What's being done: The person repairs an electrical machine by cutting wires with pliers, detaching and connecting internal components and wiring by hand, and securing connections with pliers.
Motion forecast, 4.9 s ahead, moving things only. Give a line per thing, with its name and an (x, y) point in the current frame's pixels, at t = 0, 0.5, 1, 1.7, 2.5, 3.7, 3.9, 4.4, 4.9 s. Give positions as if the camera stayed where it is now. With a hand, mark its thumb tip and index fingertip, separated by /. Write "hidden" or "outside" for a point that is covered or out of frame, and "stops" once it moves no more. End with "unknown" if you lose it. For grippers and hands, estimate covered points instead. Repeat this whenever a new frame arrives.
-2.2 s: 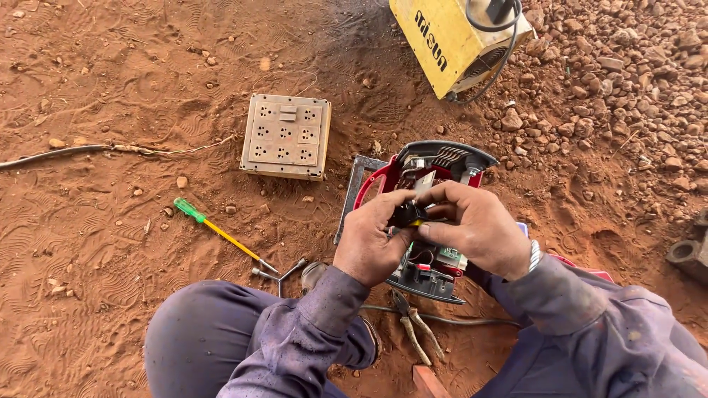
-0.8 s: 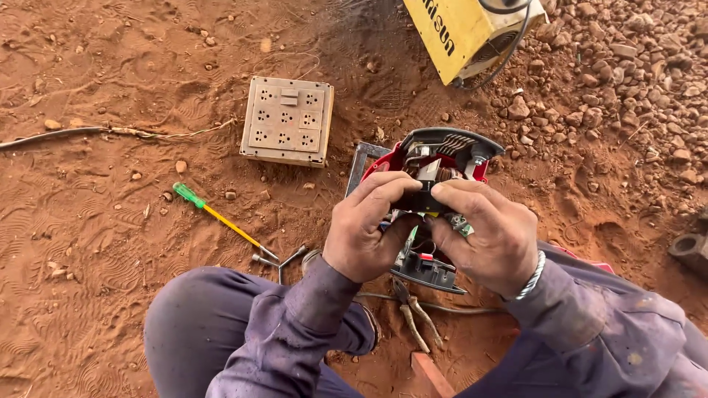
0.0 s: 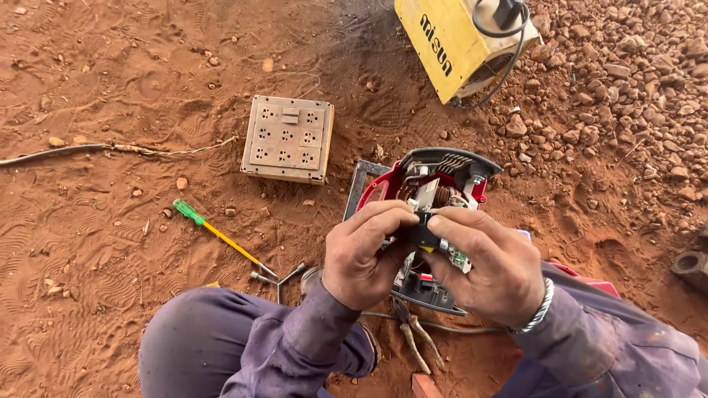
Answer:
small black switch with yellow lever: (423, 232) (422, 225) (417, 227) (384, 252) (366, 266) (364, 259) (434, 279) (367, 200) (357, 214)
left hand: (414, 242)/(414, 214) (411, 231)/(412, 206) (408, 233)/(406, 208) (383, 253)/(376, 249) (381, 264)/(362, 266) (364, 276)/(348, 244) (421, 311)/(427, 261) (367, 222)/(370, 184) (355, 224)/(360, 196)
right hand: (430, 251)/(437, 221) (434, 244)/(436, 213) (428, 248)/(427, 217) (429, 255)/(428, 220) (417, 281)/(417, 254) (424, 285)/(421, 264) (472, 284)/(459, 254) (482, 199)/(471, 188) (469, 153)/(453, 159)

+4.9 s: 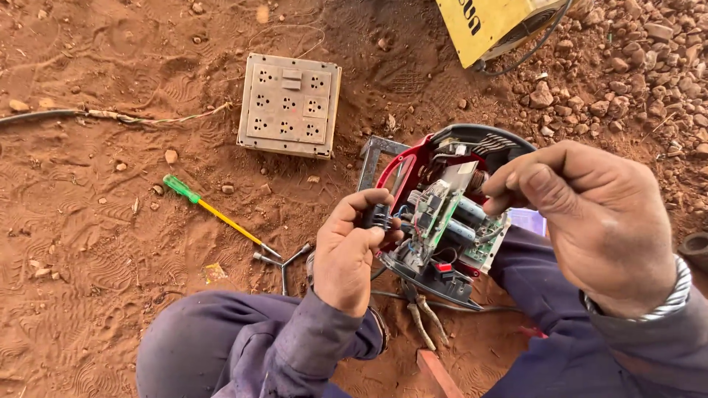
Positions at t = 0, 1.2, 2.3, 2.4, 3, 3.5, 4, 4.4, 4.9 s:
left hand: (375, 229)/(381, 198) (393, 218)/(398, 233) (406, 228)/(406, 209) (409, 227)/(411, 207) (411, 227)/(412, 211) (403, 233)/(398, 230) (406, 225)/(409, 234) (416, 237)/(420, 241) (411, 237)/(419, 237)
right hand: (531, 177)/(507, 178) (437, 219)/(434, 203) (420, 222)/(418, 213) (419, 225)/(415, 216) (419, 220)/(418, 209) (423, 219)/(422, 213) (420, 225)/(419, 216) (446, 205)/(438, 180) (426, 242)/(415, 223)

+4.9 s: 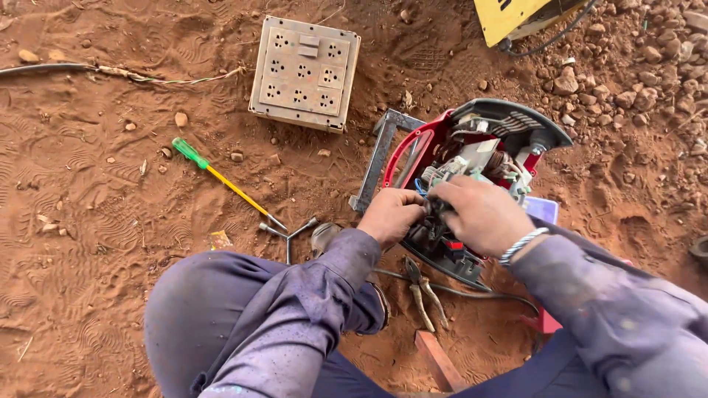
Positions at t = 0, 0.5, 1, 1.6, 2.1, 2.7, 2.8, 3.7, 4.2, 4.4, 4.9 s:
left hand: (425, 211)/(432, 212) (420, 186)/(427, 204) (423, 199)/(424, 211) (422, 213)/(412, 214) (417, 207)/(423, 211) (415, 194)/(421, 190) (413, 193)/(423, 190) (425, 198)/(426, 194) (428, 199)/(430, 201) (431, 206)/(430, 202) (425, 202)/(430, 204)

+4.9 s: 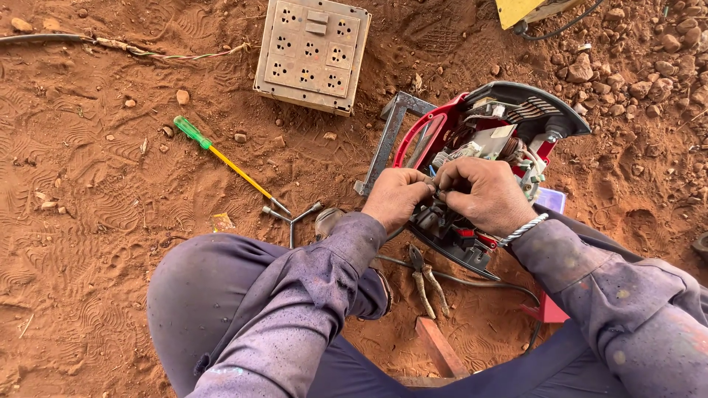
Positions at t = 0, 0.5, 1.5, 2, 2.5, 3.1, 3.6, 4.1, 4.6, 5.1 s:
left hand: (430, 189)/(435, 191) (434, 191)/(437, 195) (423, 183)/(427, 173) (424, 182)/(429, 176) (440, 184)/(441, 172) (427, 176)/(427, 170) (425, 177)/(424, 171) (422, 182)/(425, 172) (438, 203)/(438, 193) (435, 201)/(432, 190)
right hand: (446, 196)/(446, 187) (443, 192)/(444, 182) (439, 182)/(437, 171) (441, 185)/(438, 175) (440, 178)/(444, 168) (457, 215)/(453, 207) (444, 221)/(448, 204) (452, 193)/(448, 185) (443, 195)/(449, 186) (440, 189)/(448, 178)

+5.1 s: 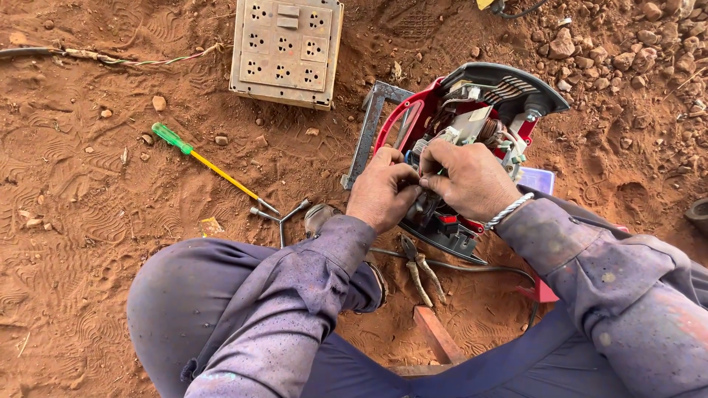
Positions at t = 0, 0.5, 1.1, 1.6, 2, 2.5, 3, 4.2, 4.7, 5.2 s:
left hand: (419, 194)/(416, 183) (422, 197)/(422, 188) (418, 189)/(420, 179) (421, 191)/(422, 178) (425, 192)/(420, 180) (419, 190)/(419, 184) (421, 192)/(420, 182) (418, 179)/(411, 191) (417, 195)/(414, 200) (413, 199)/(417, 196)
right hand: (422, 181)/(429, 169) (424, 179)/(431, 168) (428, 190)/(427, 179) (431, 177)/(428, 171) (430, 182)/(429, 176) (431, 179)/(428, 173) (432, 177)/(429, 168) (418, 193)/(430, 179) (472, 167)/(478, 145) (647, 107)/(656, 83)

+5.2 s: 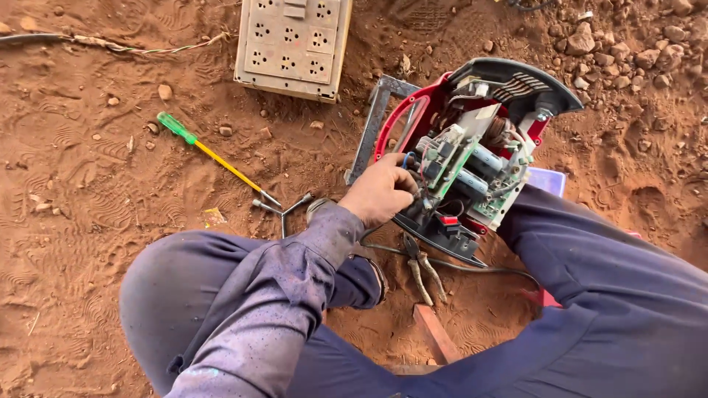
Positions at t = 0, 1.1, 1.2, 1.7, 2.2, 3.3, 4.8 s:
left hand: (408, 201)/(412, 197) (414, 195)/(416, 196) (413, 195)/(416, 196) (413, 195)/(416, 197) (404, 148)/(410, 182) (388, 128)/(406, 160) (382, 130)/(401, 159)
right hand: (650, 110)/(661, 83) (594, 173)/(578, 126) (596, 174)/(576, 129) (590, 178)/(572, 131) (589, 180)/(571, 132) (584, 181)/(570, 132) (577, 153)/(580, 106)

